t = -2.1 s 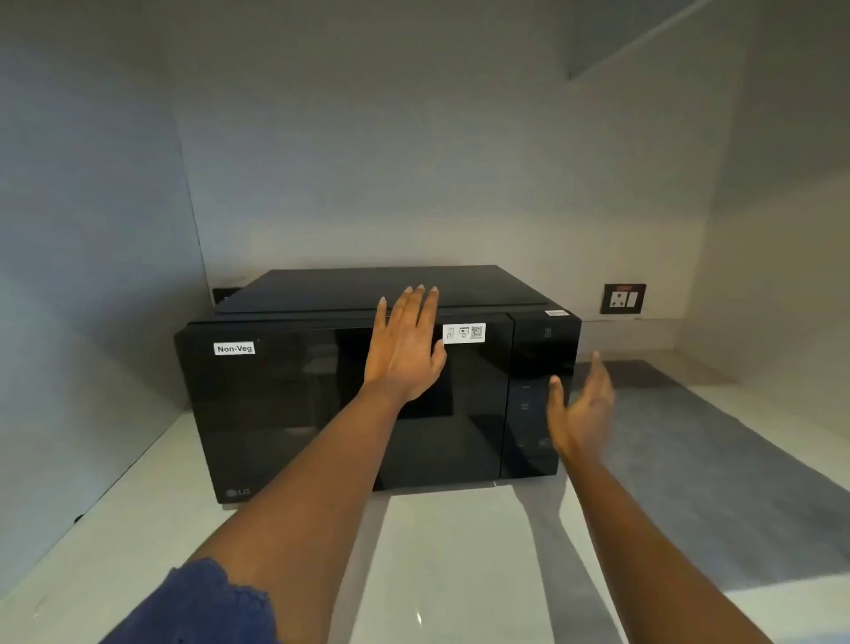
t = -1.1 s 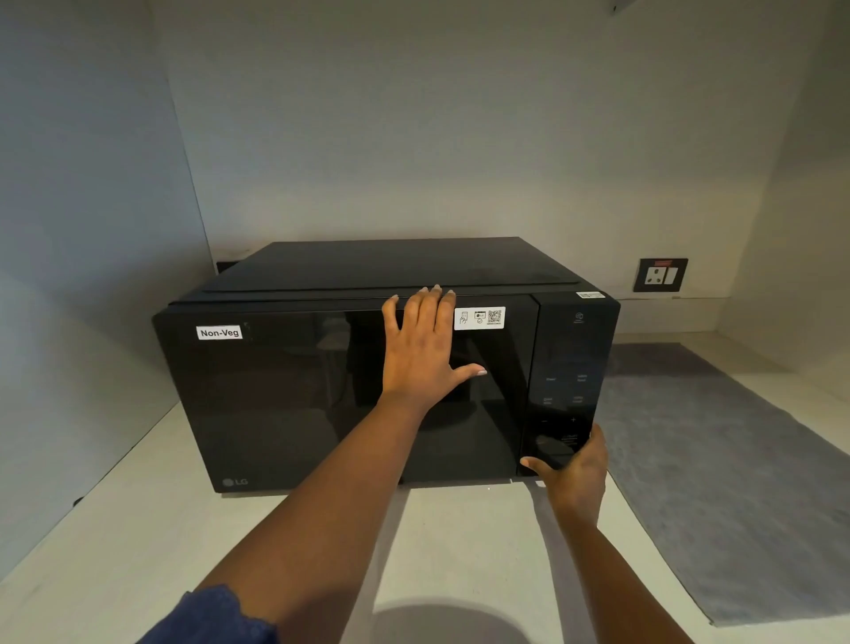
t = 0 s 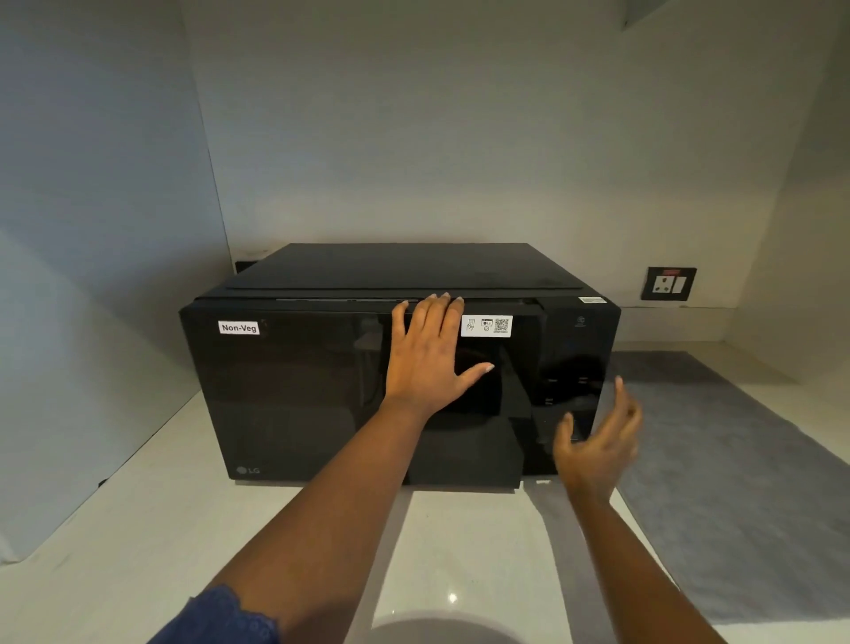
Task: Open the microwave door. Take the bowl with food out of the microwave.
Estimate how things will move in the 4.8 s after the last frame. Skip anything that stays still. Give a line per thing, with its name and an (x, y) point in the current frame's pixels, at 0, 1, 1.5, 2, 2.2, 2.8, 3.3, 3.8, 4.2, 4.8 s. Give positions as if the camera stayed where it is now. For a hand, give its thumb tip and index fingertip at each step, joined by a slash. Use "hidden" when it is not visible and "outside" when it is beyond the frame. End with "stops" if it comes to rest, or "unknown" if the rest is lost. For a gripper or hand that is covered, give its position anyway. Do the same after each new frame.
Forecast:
black microwave door: (361, 398) (365, 451) (255, 535) (132, 599) (114, 600) (102, 542) stops
left hand: (492, 357)/(454, 295) (411, 323)/(397, 332) (297, 386)/(258, 389) (124, 446)/(110, 377) (95, 461)/(93, 380) (285, 392)/(246, 373) (313, 391)/(302, 389) (317, 367)/(317, 367) (333, 373)/(336, 379) (353, 374)/(349, 376)
right hand: (565, 412)/(617, 381) (463, 378)/(433, 356) (302, 474)/(256, 461) (27, 589)/outside outside (292, 482)/(277, 483) (400, 433)/(393, 431) (408, 378)/(405, 378) (405, 348)/(401, 366) (407, 377)/(403, 372)

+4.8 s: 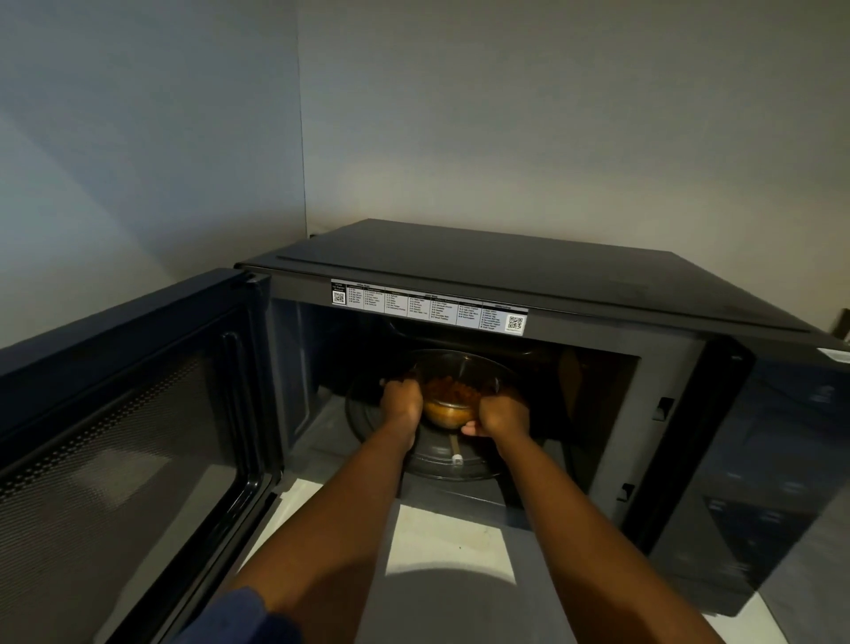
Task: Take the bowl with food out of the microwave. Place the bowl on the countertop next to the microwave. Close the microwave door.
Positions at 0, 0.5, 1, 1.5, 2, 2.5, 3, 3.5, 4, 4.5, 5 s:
black microwave door: (126, 485) (126, 485) (126, 485) (126, 485) (126, 485) (126, 485) (126, 485) (126, 485) (126, 485) (126, 485) (167, 514)
glass bowl of orange food: (450, 394) (487, 444) (654, 568) outside outside outside outside outside stops
left hand: (415, 385)/(410, 385) (432, 404)/(439, 406) (564, 502)/(570, 500) (822, 581)/(809, 550) outside outside outside outside (782, 535)/(799, 478) (486, 404)/(490, 342) (129, 277)/(127, 269)
right hand: (483, 403)/(477, 394) (537, 425)/(517, 432) (726, 530)/(682, 515) outside outside outside outside outside outside (699, 451)/(664, 411) (123, 472)/(55, 405)

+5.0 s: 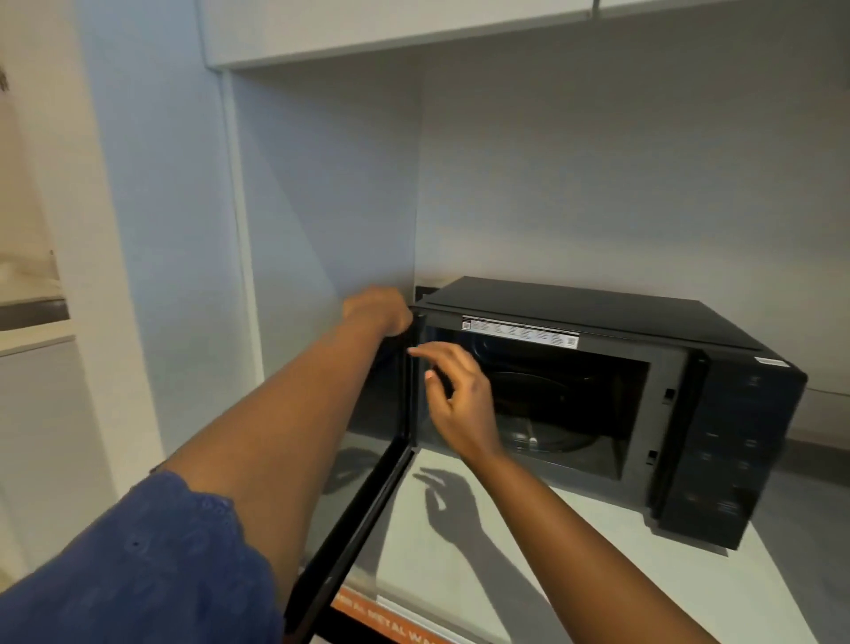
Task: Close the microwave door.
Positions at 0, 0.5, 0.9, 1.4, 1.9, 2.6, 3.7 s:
black microwave door: (348, 458) (339, 472) (374, 477) (466, 477) (506, 437) (511, 411) (518, 405)
left hand: (396, 312)/(384, 309) (376, 326)/(376, 325) (397, 333)/(394, 323) (460, 351)/(439, 332) (521, 329)/(507, 314) (594, 376)/(573, 311) (594, 368)/(570, 320)
right hand: (432, 373)/(410, 351) (368, 398)/(329, 369) (416, 379)/(380, 376) (498, 430)/(481, 377) (627, 407)/(603, 364) (627, 396)/(640, 323) (628, 390)/(640, 334)

